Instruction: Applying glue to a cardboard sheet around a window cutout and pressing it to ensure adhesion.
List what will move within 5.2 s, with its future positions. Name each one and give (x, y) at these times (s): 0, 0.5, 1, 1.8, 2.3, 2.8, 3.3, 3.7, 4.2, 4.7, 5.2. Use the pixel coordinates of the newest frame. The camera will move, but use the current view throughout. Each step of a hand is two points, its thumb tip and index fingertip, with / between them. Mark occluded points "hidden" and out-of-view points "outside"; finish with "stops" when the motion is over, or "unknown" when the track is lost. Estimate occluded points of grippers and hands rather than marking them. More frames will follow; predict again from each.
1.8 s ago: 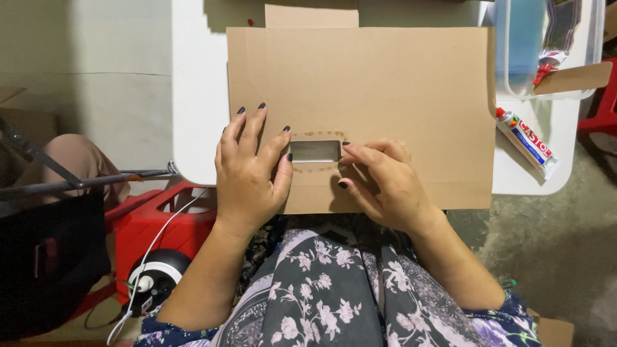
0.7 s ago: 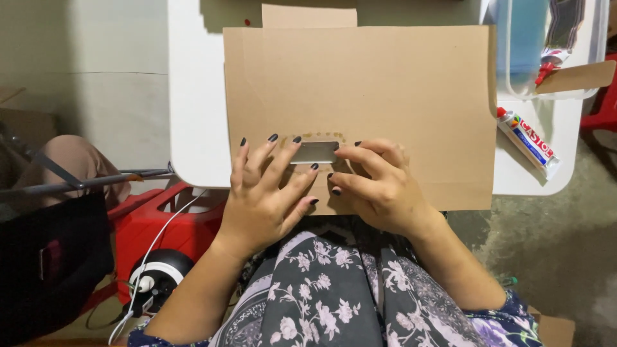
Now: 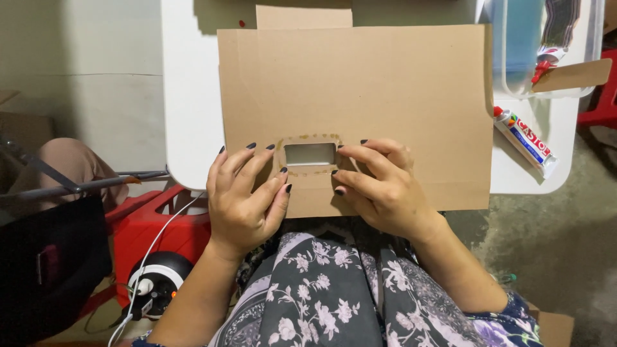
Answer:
left hand: (287, 185)/(285, 176) (328, 203)/(324, 175) (317, 201)/(309, 176) (317, 195)/(310, 177) (316, 196)/(310, 177) (316, 197)/(310, 178) (307, 195)/(301, 176) (290, 185)/(285, 174) (298, 165)/(286, 139) (294, 170)/(284, 141) (292, 179)/(288, 158)
right hand: (339, 181)/(334, 174) (341, 179)/(338, 175) (338, 182)/(333, 174) (335, 178)/(334, 161) (333, 185)/(333, 166) (329, 188)/(330, 159) (344, 190)/(344, 168) (343, 186)/(342, 173) (335, 169)/(336, 143) (346, 165)/(348, 138) (342, 174)/(344, 146)

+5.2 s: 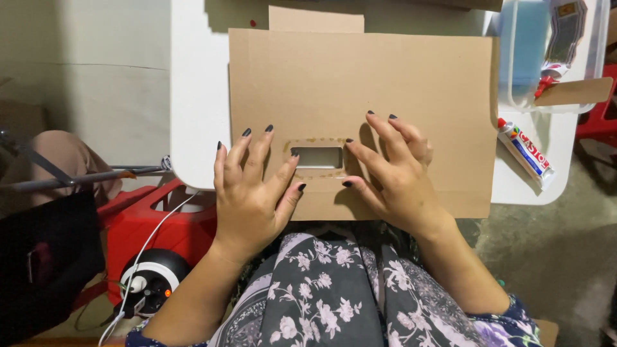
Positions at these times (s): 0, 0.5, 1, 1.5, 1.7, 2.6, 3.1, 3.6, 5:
left hand: (299, 181)/(296, 160) (298, 182)/(291, 161) (298, 183)/(290, 164) (301, 183)/(289, 150) (297, 184)/(290, 173) (311, 207)/(303, 178) (324, 208)/(317, 174) (226, 164)/(216, 149) (365, 223)/(342, 170)
right hand: (350, 178)/(352, 150) (349, 178)/(350, 152) (347, 178)/(349, 151) (343, 179)/(347, 148) (346, 181)/(350, 173) (348, 197)/(347, 175) (347, 200)/(347, 171) (514, 167)/(520, 169) (360, 196)/(348, 171)

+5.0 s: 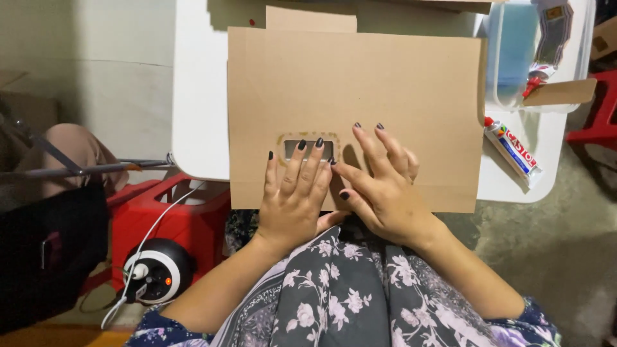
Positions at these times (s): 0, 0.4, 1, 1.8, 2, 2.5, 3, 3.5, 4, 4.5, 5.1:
left hand: (353, 213)/(331, 161) (340, 214)/(328, 166) (309, 212)/(295, 164) (299, 198)/(289, 171) (312, 206)/(304, 168) (307, 139)/(296, 82) (314, 136)/(300, 60) (304, 134)/(285, 63) (287, 128)/(263, 68) (293, 131)/(266, 68) (296, 132)/(265, 69)
right hand: (347, 186)/(336, 162) (350, 175)/(341, 157) (359, 187)/(354, 171) (351, 191)/(345, 172) (341, 189)/(334, 169) (359, 146)/(352, 118) (343, 150)/(338, 117) (353, 153)/(347, 120) (355, 158)/(354, 121) (353, 159)/(354, 122) (342, 161)/(340, 124)

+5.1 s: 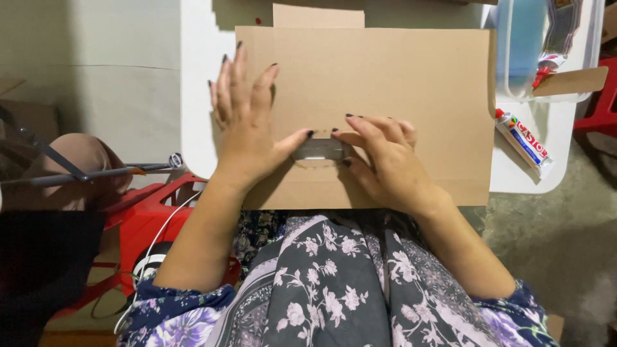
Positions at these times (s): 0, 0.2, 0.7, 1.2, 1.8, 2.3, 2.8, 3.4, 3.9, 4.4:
left hand: (306, 132)/(274, 69) (303, 129)/(269, 68) (311, 167)/(303, 131) (351, 213)/(338, 166) (309, 201)/(298, 164) (300, 156)/(289, 118) (263, 156)/(237, 119) (284, 169)/(253, 120) (309, 219)/(291, 142) (290, 207)/(286, 149)
right hand: (353, 159)/(351, 122) (363, 157)/(364, 121) (373, 175)/(371, 165) (352, 169)/(352, 142) (354, 186)/(352, 162) (355, 188)/(355, 164) (465, 161)/(492, 132) (462, 166)/(490, 129) (459, 173)/(491, 134) (443, 197)/(432, 169)

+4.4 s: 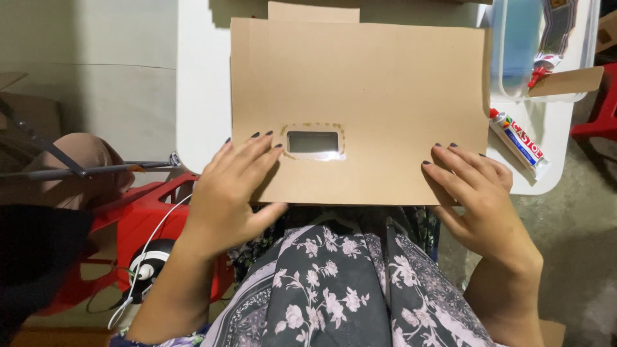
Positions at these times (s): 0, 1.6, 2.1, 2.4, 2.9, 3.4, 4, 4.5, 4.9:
cardboard sheet with clear film window: (359, 114) hidden hidden hidden outside outside outside outside outside
Castol glue tube: (519, 142) (519, 142) (519, 142) (519, 142) (519, 142) (519, 142) (519, 142) (519, 142) (565, 128)
left hand: (282, 203)/(277, 145) (254, 142)/(245, 115) (264, 148)/(259, 122) (258, 139)/(248, 107) outside outside outside (237, 19)/outside (295, 132)/(292, 95)

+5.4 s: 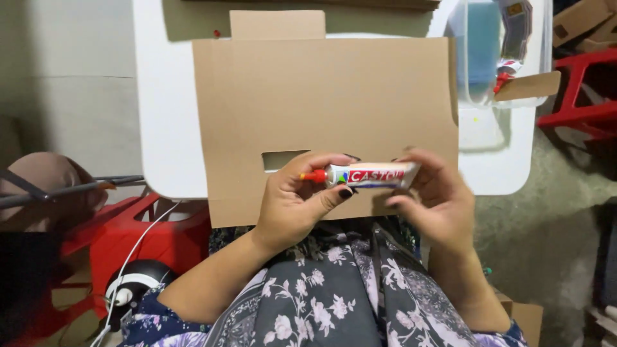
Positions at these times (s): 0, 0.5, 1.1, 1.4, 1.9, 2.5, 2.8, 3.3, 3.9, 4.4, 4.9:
Castol glue tube: (366, 175) (408, 143) (244, 170) (240, 172) (238, 165) (243, 164) (240, 153) (252, 146) (278, 142) (308, 140) (325, 153)
left hand: (354, 191)/(347, 155) (250, 145)/(240, 106) (231, 147)/(227, 104) (231, 145)/(228, 107) stops
right hand: (387, 202)/(407, 155) (473, 127)/(440, 122) (240, 174)/(246, 165) (237, 177)/(241, 163) (235, 171)/(237, 154) (239, 171)/(238, 155) (237, 160)/(242, 145) (246, 150)/(252, 137) (283, 141)/(286, 128) (312, 137)/(311, 130) (334, 151)/(335, 138)

